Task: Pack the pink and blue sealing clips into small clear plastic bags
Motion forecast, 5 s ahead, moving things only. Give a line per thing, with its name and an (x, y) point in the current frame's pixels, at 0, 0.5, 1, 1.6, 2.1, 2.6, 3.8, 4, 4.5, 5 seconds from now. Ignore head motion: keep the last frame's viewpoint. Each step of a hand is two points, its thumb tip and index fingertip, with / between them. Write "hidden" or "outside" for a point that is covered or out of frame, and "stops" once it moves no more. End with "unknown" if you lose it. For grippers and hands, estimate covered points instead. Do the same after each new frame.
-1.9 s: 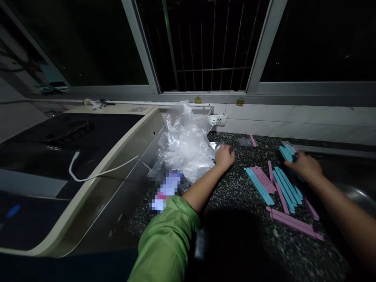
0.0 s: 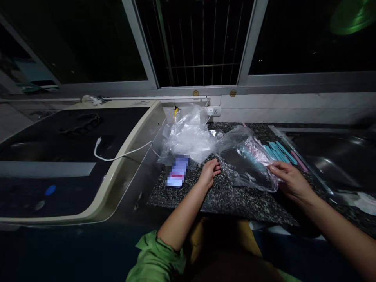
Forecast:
large clear plastic bag: (247, 159) (241, 191) (232, 187) (245, 133) (254, 148) (234, 164) (226, 176) (226, 178) (224, 178) (221, 179)
left hand: (218, 158)/(219, 163) (220, 159)/(219, 163) (225, 165)/(224, 169) (217, 162)/(215, 160) (230, 161)/(227, 163) (220, 178)/(218, 180) (207, 185)/(206, 189) (206, 190)/(206, 195) (205, 190)/(204, 196) (205, 190)/(203, 198)
right hand: (267, 168)/(268, 167) (264, 190)/(262, 187) (225, 156)/(224, 155) (249, 104)/(250, 105) (249, 136)/(251, 136) (231, 145)/(232, 145) (244, 188)/(250, 195) (247, 187)/(251, 189) (236, 176)/(235, 173) (228, 193)/(226, 185)

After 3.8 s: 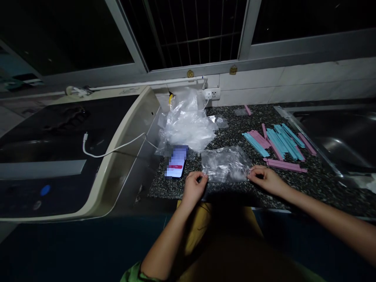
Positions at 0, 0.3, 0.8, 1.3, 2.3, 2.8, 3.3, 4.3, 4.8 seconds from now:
left hand: (206, 175)/(206, 178) (206, 179)/(206, 184) (205, 180)/(204, 185) (205, 180)/(204, 187) (201, 179)/(206, 178) (200, 172)/(198, 161) (200, 171)/(200, 163) (206, 151)/(204, 152) (217, 139)/(213, 134)
right hand: (245, 176)/(252, 182) (248, 175)/(253, 176) (238, 164)/(236, 160) (229, 182)/(227, 173) (247, 172)/(243, 174) (245, 159)/(245, 160) (233, 174)/(229, 166) (236, 165)/(232, 160) (228, 163)/(228, 162)

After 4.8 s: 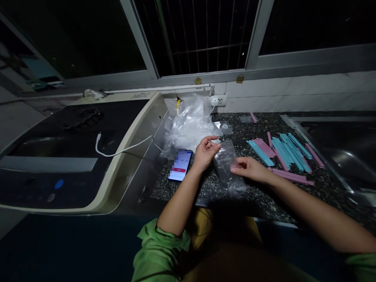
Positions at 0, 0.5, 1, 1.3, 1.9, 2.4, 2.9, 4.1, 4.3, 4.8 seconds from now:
large clear plastic bag: (228, 167) (231, 174) (239, 164) (233, 171) (226, 178) (222, 170) stops
pink sealing clip: hidden hidden hidden hidden hidden (270, 139) (266, 138) (233, 152) (234, 150) (231, 149)
left hand: (222, 145)/(217, 140) (231, 162)/(226, 164) (230, 169)/(227, 170) (210, 159)/(200, 150) (235, 164)/(231, 165) (228, 157)/(225, 157) (226, 154)/(224, 158) (221, 154)/(220, 156) (221, 154)/(221, 156) (223, 155)/(223, 153)
right hand: (231, 170)/(231, 169) (234, 154)/(233, 155) (245, 145)/(248, 146) (238, 151)/(241, 152) (238, 152)/(237, 154) (268, 140)/(275, 141) (261, 138)/(268, 140) (233, 154)/(238, 159) (232, 153)/(235, 159) (225, 151)/(227, 155)

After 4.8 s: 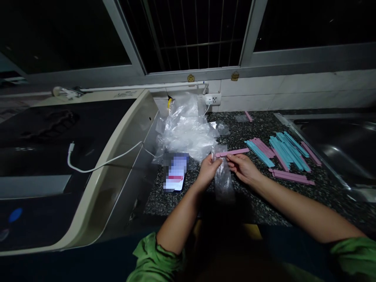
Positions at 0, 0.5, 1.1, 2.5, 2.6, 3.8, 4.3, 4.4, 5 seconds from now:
large clear plastic bag: (223, 174) (216, 173) (221, 174) (225, 175) (226, 176) (228, 178) (229, 178) (229, 178) (226, 177)
pink sealing clip: (232, 153) (229, 153) (227, 155) (227, 160) (228, 160) (227, 159) (227, 159) (227, 159) (225, 156)
left hand: (224, 159)/(223, 157) (218, 153)/(216, 157) (225, 158)/(222, 157) (217, 154)/(216, 163) (217, 155)/(217, 163) (215, 154)/(218, 161) (216, 153)/(219, 160) (216, 153)/(218, 160) (213, 153)/(218, 158)
right hand: (227, 156)/(228, 159) (237, 150)/(235, 150) (232, 158)/(231, 157) (232, 164)/(229, 161) (233, 163)/(228, 160) (233, 163)/(228, 160) (233, 162)/(228, 160) (233, 162)/(228, 160) (231, 158)/(227, 156)

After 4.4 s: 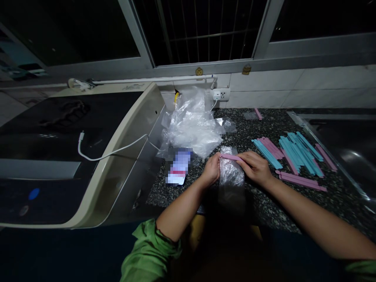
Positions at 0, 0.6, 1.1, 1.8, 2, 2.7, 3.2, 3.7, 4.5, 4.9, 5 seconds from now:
large clear plastic bag: (232, 177) (229, 175) (228, 174) (226, 171) (224, 168) (223, 167) (223, 168) (222, 168) (222, 169) stops
pink sealing clip: (231, 157) (230, 153) (233, 152) (238, 152) (243, 151) (246, 149) (246, 147) (246, 146) (245, 147) (247, 150) (246, 151)
left hand: (220, 150)/(222, 158) (217, 150)/(222, 156) (216, 150)/(222, 156) (212, 149)/(218, 154) (211, 149)/(216, 154) (208, 148)/(213, 153) stops
right hand: (237, 161)/(232, 158) (235, 157)/(231, 154) (239, 155)/(236, 151) (245, 150)/(243, 147) (248, 148)/(246, 145) (253, 145)/(250, 142) (254, 144)/(253, 141) (255, 144)/(253, 141) (254, 146)/(251, 144) (245, 151)/(246, 147) (242, 153)/(243, 149)

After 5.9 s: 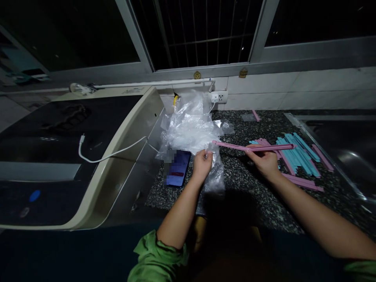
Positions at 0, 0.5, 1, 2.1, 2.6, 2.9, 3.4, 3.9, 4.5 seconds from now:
large clear plastic bag: (214, 171) (221, 172) (223, 174) hidden (221, 176) stops
pink sealing clip: (250, 149) (254, 146) (241, 155) (237, 157) (238, 157) (236, 158) (231, 155) (226, 155) (224, 154)
left hand: (211, 152)/(212, 156) (223, 157)/(220, 155) (226, 159)/(224, 159) unknown
right hand: (245, 150)/(245, 148) (248, 146)/(249, 145) (236, 156)/(237, 154) (237, 157)/(237, 155) (239, 158)/(237, 155) (238, 158)/(235, 155) (236, 160)/(235, 156) (235, 162)/(230, 157) (236, 160)/(231, 155)

